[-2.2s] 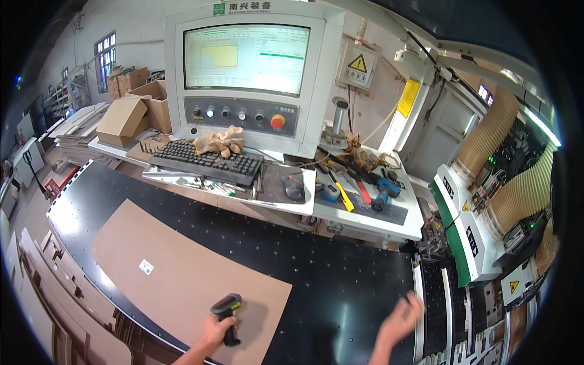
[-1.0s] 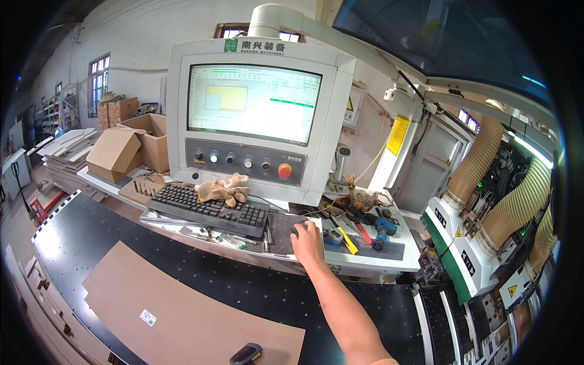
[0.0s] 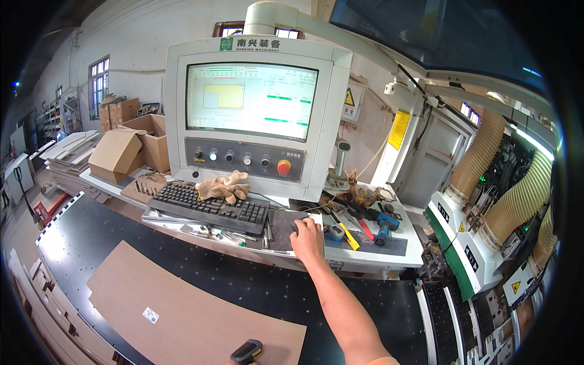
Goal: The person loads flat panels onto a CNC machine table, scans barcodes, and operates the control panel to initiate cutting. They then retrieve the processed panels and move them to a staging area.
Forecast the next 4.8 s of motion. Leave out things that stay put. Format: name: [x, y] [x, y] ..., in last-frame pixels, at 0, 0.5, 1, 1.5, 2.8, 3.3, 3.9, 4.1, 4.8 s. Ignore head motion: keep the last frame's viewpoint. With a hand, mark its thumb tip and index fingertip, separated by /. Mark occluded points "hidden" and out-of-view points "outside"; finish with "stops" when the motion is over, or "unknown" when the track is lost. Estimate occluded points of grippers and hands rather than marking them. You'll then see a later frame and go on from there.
brown notched panel with white label: [188, 321] [188, 321] [188, 321] [190, 333] [255, 331] [250, 329] [253, 327] [249, 327] [252, 333]
black handheld barcode scanner: [246, 352] [246, 354] [149, 351] [127, 327] [159, 346] [138, 324] [129, 323] [112, 334] [162, 345]
left hand: [254, 363]/[255, 362] [254, 363]/[254, 361] outside/[147, 363] [130, 342]/[125, 342] [162, 353]/[154, 352] [144, 331]/[138, 333] [132, 325]/[135, 329] [115, 335]/[119, 334] [164, 348]/[166, 349]
right hand: [296, 233]/[298, 222] [295, 232]/[298, 221] outside/[249, 356] outside outside outside outside outside outside/[359, 362]

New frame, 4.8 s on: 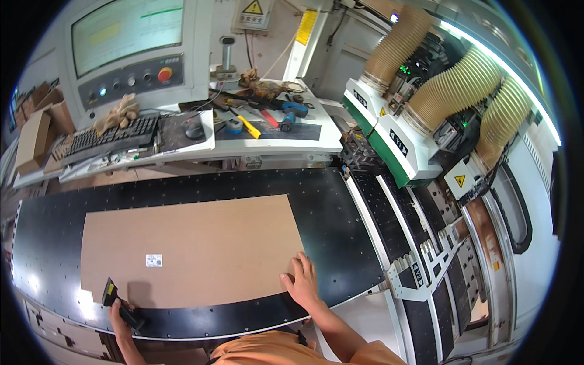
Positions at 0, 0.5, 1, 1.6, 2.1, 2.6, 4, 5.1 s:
brown notched panel with white label: [187, 254] [187, 256] [205, 230] [171, 246] [183, 248] stops
black handheld barcode scanner: [116, 299] [151, 278] [171, 267] [195, 253] [214, 247] [219, 246] stops
left hand: [118, 301]/[121, 302] [159, 282]/[160, 285] [194, 264]/[187, 266] [204, 262]/[188, 266] [224, 256]/[209, 266] [221, 255]/[219, 258] stops
right hand: [284, 276]/[296, 260] [274, 258]/[283, 243] [266, 247]/[271, 234] [273, 248]/[275, 237] [212, 169]/[216, 150] [193, 136]/[197, 122] stops

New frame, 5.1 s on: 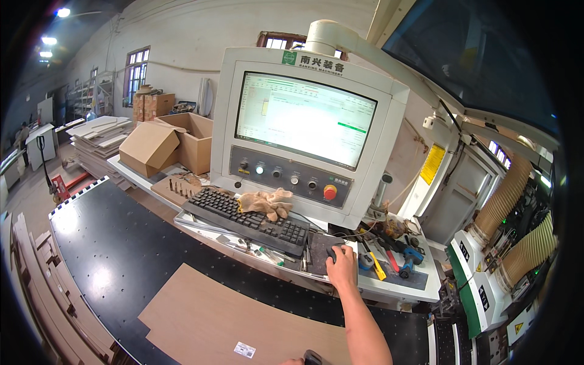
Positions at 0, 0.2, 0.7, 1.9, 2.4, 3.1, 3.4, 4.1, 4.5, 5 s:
black handheld barcode scanner: [312, 358] [312, 358] [311, 359] [297, 358] [296, 357] [307, 362] stops
left hand: outside outside outside outside/[289, 363] outside/[287, 362] outside outside stops
right hand: [331, 259]/[335, 248] [331, 259]/[335, 249] [330, 259]/[335, 248] [322, 254]/[326, 248] [320, 253]/[325, 246] [327, 258]/[332, 247] stops

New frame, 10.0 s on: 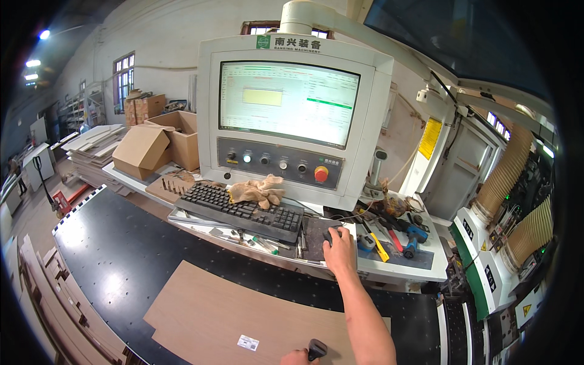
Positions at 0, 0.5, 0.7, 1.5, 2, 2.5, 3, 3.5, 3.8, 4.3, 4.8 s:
left hand: [316, 359]/[308, 359] [317, 358]/[306, 358] [319, 358]/[306, 358] [283, 253]/[278, 247] [302, 236]/[293, 231] [301, 236]/[291, 231] [301, 236]/[292, 230] [301, 236]/[292, 229] [301, 237]/[293, 228] [302, 236]/[295, 224] [302, 236]/[292, 228]

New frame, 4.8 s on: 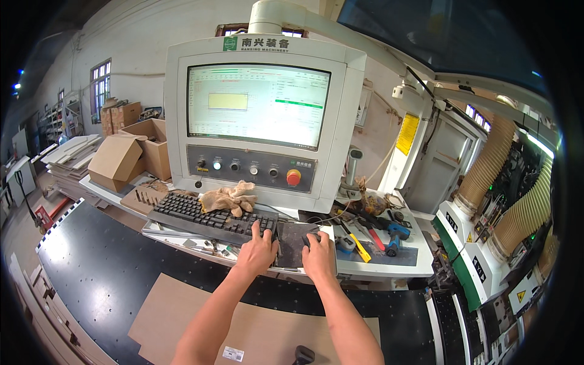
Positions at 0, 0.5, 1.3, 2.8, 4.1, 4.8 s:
brown notched panel with white label: [254, 333] [254, 333] [254, 333] outside outside outside
black handheld barcode scanner: [303, 356] [303, 356] [303, 356] outside hidden outside
black computer mouse: [311, 240] [311, 240] [316, 240] [325, 261] stops
left hand: [277, 243]/[266, 235] [277, 242]/[268, 234] [284, 286]/[274, 275] outside unknown
right hand: [307, 249]/[310, 236] [307, 247]/[310, 234] [308, 242]/[315, 227] [355, 362]/[364, 348] outside outside

